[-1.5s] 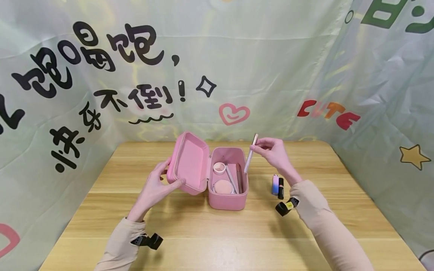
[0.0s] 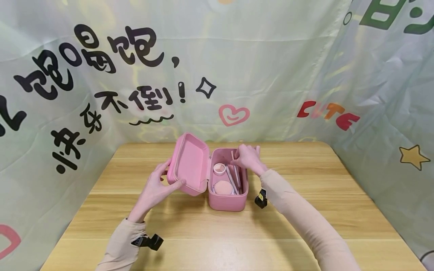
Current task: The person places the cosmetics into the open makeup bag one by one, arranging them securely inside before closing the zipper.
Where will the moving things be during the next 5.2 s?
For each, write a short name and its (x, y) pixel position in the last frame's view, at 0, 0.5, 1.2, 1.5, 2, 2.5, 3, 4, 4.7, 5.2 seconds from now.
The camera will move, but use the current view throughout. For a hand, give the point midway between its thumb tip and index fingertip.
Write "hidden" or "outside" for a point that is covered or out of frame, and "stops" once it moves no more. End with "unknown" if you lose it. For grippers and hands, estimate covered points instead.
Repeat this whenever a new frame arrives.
white cosmetic pencil with rose-gold cap: (236, 169) (236, 172) (236, 178) stops
right hand: (238, 164) (239, 166) (241, 165) (241, 155) (276, 160) (289, 177) (287, 181) (285, 183) (285, 182) (285, 178)

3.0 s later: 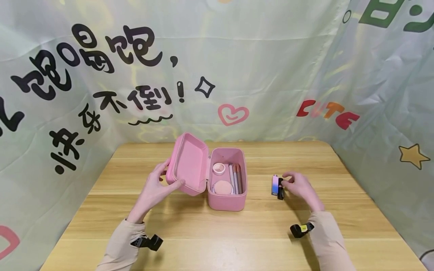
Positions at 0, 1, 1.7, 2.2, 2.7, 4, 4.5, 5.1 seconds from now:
black lipstick tube: (281, 189) (280, 189) (280, 189) (280, 185) (277, 176) (249, 157) (232, 155) (221, 164)
right hand: (287, 180) (285, 182) (284, 182) (284, 177) (282, 169) (253, 152) (236, 152) (224, 161)

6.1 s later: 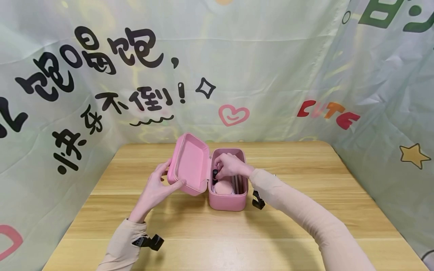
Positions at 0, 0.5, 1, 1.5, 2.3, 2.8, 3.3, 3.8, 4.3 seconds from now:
right hand: (220, 176) (220, 176) (220, 175) (222, 166) (281, 172) (279, 176) (278, 178) stops

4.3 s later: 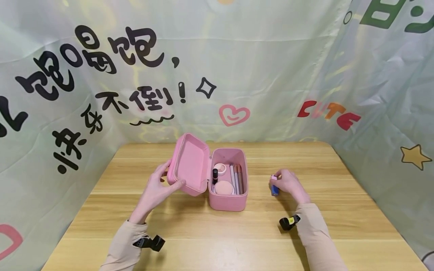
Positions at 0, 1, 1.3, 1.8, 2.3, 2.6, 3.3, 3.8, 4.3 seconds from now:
pink-blue gradient tube: (275, 185) (266, 167) (260, 162) (249, 156) (235, 155) (227, 160) (221, 170) (220, 172) (218, 173)
right hand: (278, 180) (271, 160) (264, 153) (253, 148) (239, 148) (231, 154) (224, 166) (223, 169) (222, 170)

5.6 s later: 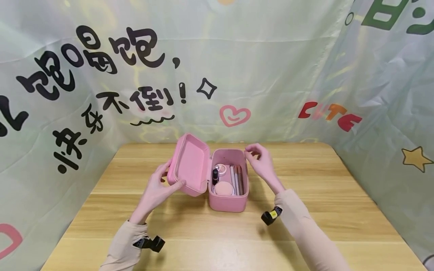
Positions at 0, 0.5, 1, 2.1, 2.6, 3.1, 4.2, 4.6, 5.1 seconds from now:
left hand: (182, 170) (183, 169) (187, 166) (215, 164) (232, 170) (242, 178) (245, 187) (216, 175) (218, 181)
right hand: (248, 152) (251, 164) (250, 166) (250, 166) (250, 166) (250, 167) (251, 167) (252, 172) (250, 182)

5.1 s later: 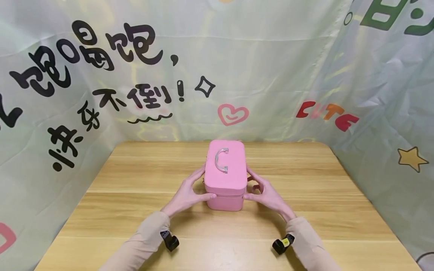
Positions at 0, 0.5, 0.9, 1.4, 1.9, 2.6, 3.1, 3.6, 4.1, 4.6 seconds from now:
left hand: (216, 180) (218, 181) (214, 183) (210, 184) (210, 182) (207, 186) (206, 189) (205, 197) (209, 201) (213, 204)

